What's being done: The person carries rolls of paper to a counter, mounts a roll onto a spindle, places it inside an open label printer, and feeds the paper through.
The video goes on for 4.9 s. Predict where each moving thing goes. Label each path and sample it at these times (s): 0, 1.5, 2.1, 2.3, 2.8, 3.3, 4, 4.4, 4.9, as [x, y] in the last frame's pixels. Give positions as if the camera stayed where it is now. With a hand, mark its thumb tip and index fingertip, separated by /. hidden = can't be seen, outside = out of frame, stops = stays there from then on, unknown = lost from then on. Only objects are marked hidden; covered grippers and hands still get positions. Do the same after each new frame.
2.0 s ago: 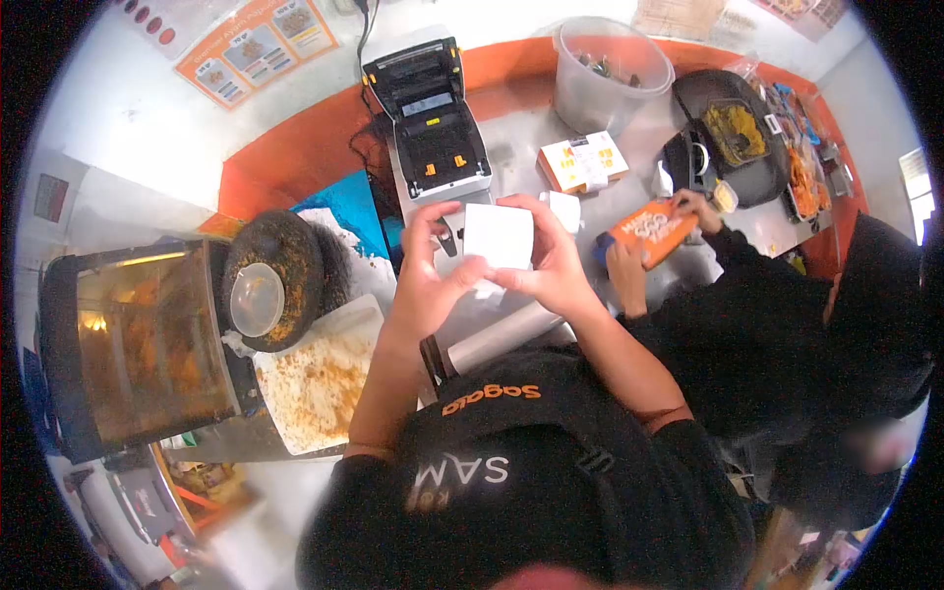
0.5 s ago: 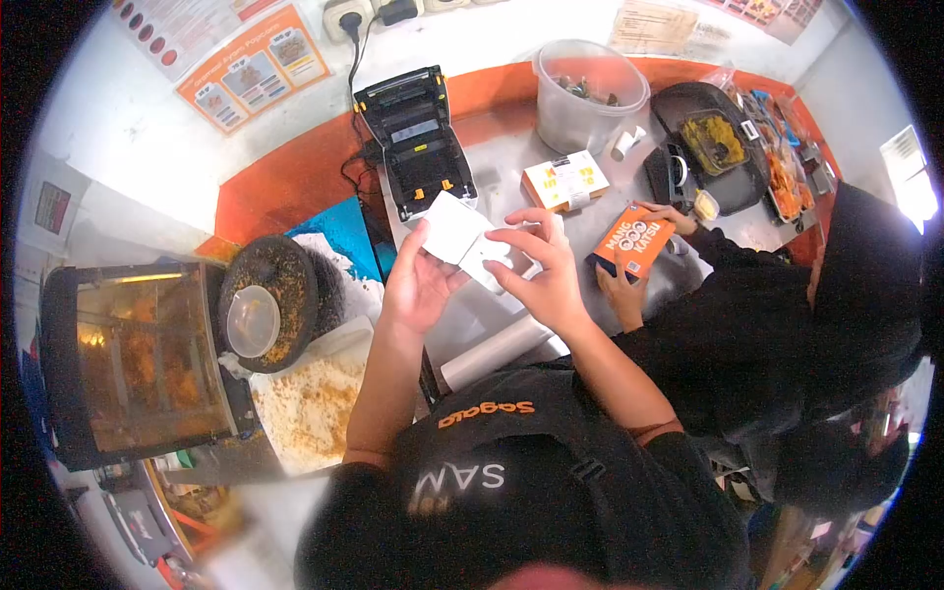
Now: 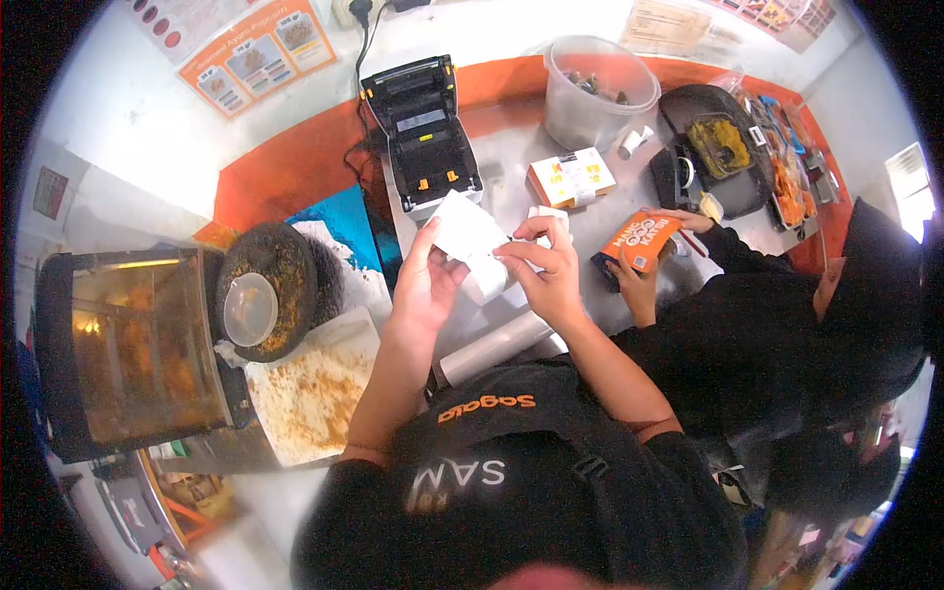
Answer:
white label paper roll: [466, 230] [421, 240] [442, 227] [451, 222] [450, 223] [470, 232] [473, 239] [425, 278] [427, 296]
left hand: [430, 221]/[446, 214] [421, 271]/[394, 217] [432, 254]/[422, 216] [430, 245]/[428, 217] [443, 248]/[426, 211] [469, 257]/[445, 211] [461, 263]/[460, 251] [418, 282]/[421, 272] [411, 295]/[431, 288]
right hand: [503, 262]/[500, 250] [455, 241]/[449, 202] [451, 245]/[444, 195] [457, 243]/[451, 194] [459, 252]/[455, 193] [460, 251]/[479, 203] [460, 259]/[491, 220] [494, 272]/[503, 239] [484, 249]/[473, 235]

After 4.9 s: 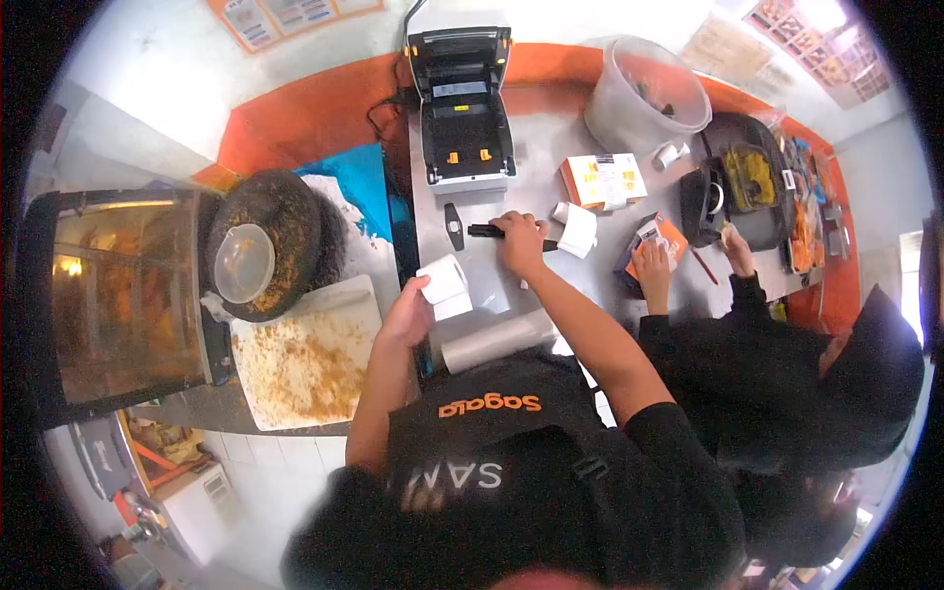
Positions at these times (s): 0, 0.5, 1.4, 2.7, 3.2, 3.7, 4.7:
white label paper roll: [441, 279] [442, 265] [459, 269] [460, 271] [458, 271] [460, 270] [495, 265]
black spindle rod: [494, 230] [491, 258] [483, 263] [482, 268] [478, 270] [479, 270] [490, 267]
black plastic spindle end guide: [546, 245] [540, 245] [534, 244] [509, 266] [509, 263] [492, 264] [511, 255]
left hand: [425, 276]/[446, 270] [423, 262]/[451, 252] [441, 269]/[466, 257] [449, 275]/[453, 257] [449, 283]/[448, 258] [452, 285]/[451, 258] [464, 267]/[455, 242]
right hand: [506, 237]/[496, 221] [506, 269]/[487, 247] [542, 252]/[537, 234] [505, 257]/[492, 253] [511, 274]/[500, 250] [494, 282]/[492, 250] [510, 270]/[513, 252]

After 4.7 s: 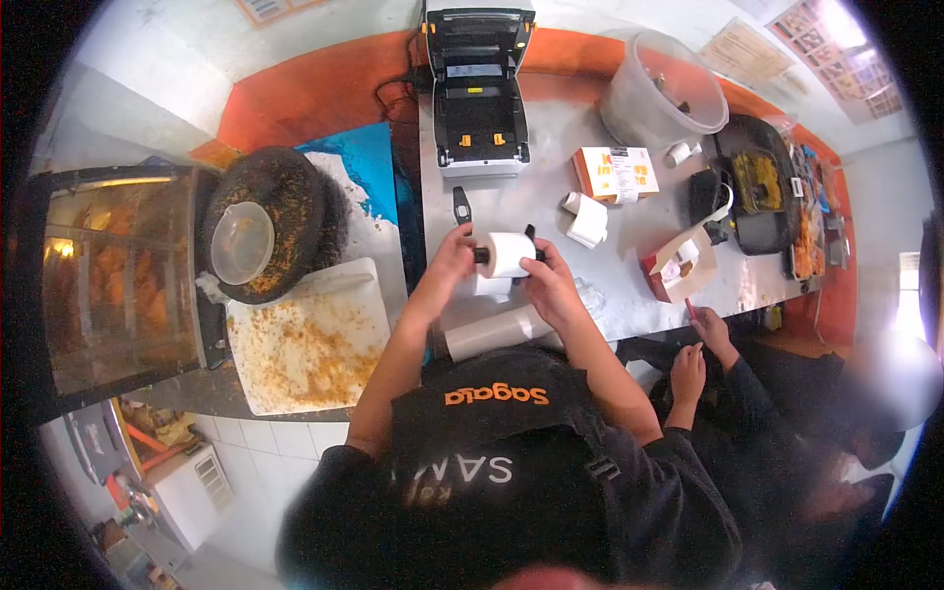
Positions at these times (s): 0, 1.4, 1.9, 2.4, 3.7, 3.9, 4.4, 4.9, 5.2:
white label paper roll: [507, 254] [571, 252] [568, 258] [557, 256] [527, 244] [515, 239] [509, 154] [485, 105] [482, 95]
black spindle rod: [501, 255] [548, 248] [547, 253] [556, 259] [525, 245] [513, 239] [505, 157] hidden hidden
black plastic spindle end guide: [531, 246] [600, 252] [599, 257] [591, 260] [551, 246] [537, 237] [536, 161] hidden hidden
black plastic spindle end guide: [462, 209] [520, 240] [524, 246] [509, 239] [498, 239] [488, 237] [481, 152] [463, 104] hidden
left hand: [475, 255]/[466, 228] [511, 254]/[513, 220] [514, 262]/[525, 234] [511, 264]/[505, 238] [496, 247]/[499, 229] [486, 244]/[490, 226] [490, 174]/[482, 154] [470, 106]/[457, 111] [468, 93]/[457, 101]
right hand: [523, 260]/[526, 241] [595, 270]/[600, 245] [587, 276]/[596, 249] [562, 283]/[589, 250] [538, 262]/[553, 230] [529, 251]/[539, 221] [517, 178]/[532, 149] [490, 103]/[496, 91] [489, 91]/[488, 88]

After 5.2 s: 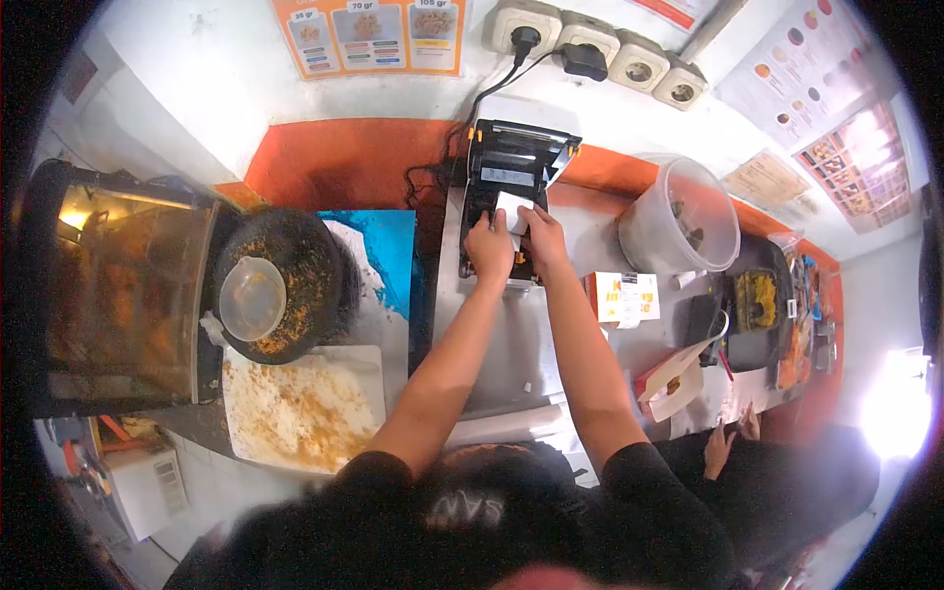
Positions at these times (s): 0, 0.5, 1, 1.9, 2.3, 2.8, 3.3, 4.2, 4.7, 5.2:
left hand: [501, 210]/[488, 212] [503, 200]/[494, 222] [506, 201]/[492, 218] [506, 205]/[486, 215] [494, 232]/[481, 223] [490, 237]/[481, 224] [492, 240]/[486, 225] [493, 257]/[496, 250] stops
right hand: [521, 210]/[520, 204] [517, 202]/[518, 209] [519, 197]/[528, 202] [513, 203]/[529, 200] [513, 242]/[529, 220] [515, 239]/[528, 224] [519, 242]/[528, 230] [518, 259]/[515, 250] stops

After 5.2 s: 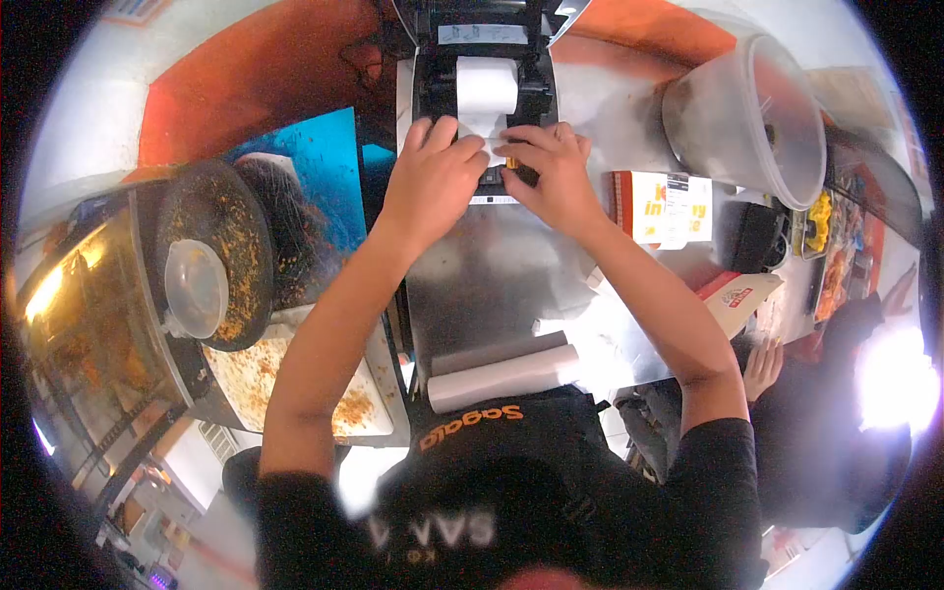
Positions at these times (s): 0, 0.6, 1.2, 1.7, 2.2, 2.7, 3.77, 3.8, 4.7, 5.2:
left hand: [469, 170]/[474, 164] [476, 169]/[483, 157] [457, 164]/[480, 144] [466, 186]/[472, 174] [470, 198]/[476, 188] [476, 176]/[484, 169] [469, 182]/[474, 174] [470, 183]/[473, 175] [471, 213]/[481, 197] [471, 212]/[484, 197]
right hand: [511, 175]/[502, 152] [520, 172]/[515, 152] [519, 176]/[500, 157] [510, 195]/[497, 168] [506, 208]/[496, 175] [513, 194]/[507, 173] [503, 196]/[502, 175] [502, 195]/[502, 175] [523, 177]/[521, 166] [520, 175]/[519, 164]

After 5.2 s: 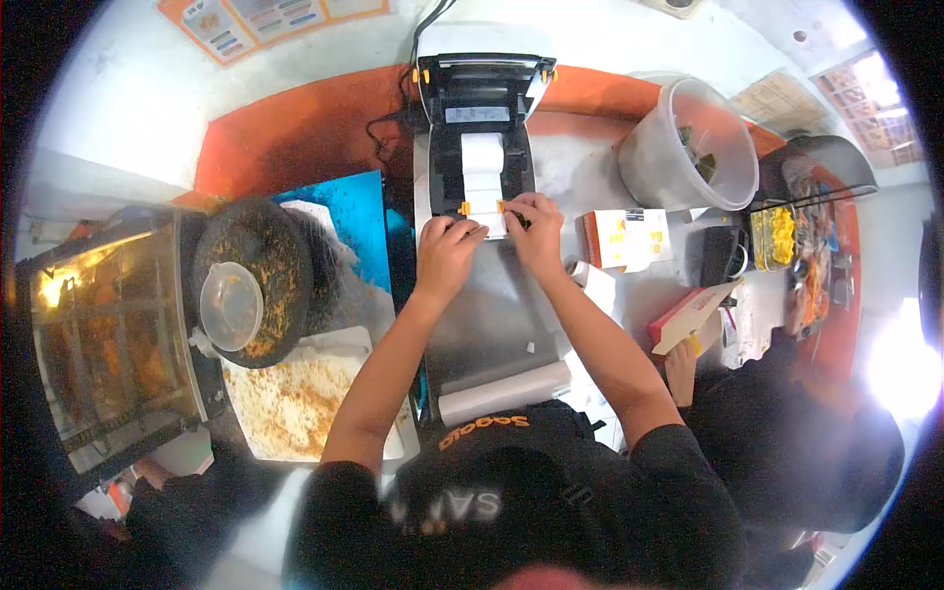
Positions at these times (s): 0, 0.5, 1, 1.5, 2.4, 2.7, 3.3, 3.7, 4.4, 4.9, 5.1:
left hand: [473, 242]/[483, 231] [471, 244]/[482, 231] [470, 249]/[474, 235] [470, 250]/[470, 236] [465, 218]/[465, 203] [469, 216]/[469, 198] [470, 243]/[473, 230] [471, 242]/[473, 230] [471, 244]/[474, 230] [437, 121]/[422, 103] [417, 102]/[410, 88]
right hand: [508, 215]/[507, 208] [513, 219]/[504, 210] [487, 175]/[480, 135] [487, 173]/[467, 132] [499, 217]/[500, 208] [501, 212]/[502, 199] [510, 224]/[506, 208] [509, 226]/[505, 208] [508, 228]/[504, 208] [525, 37]/[543, 24] [525, 79]/[542, 52]

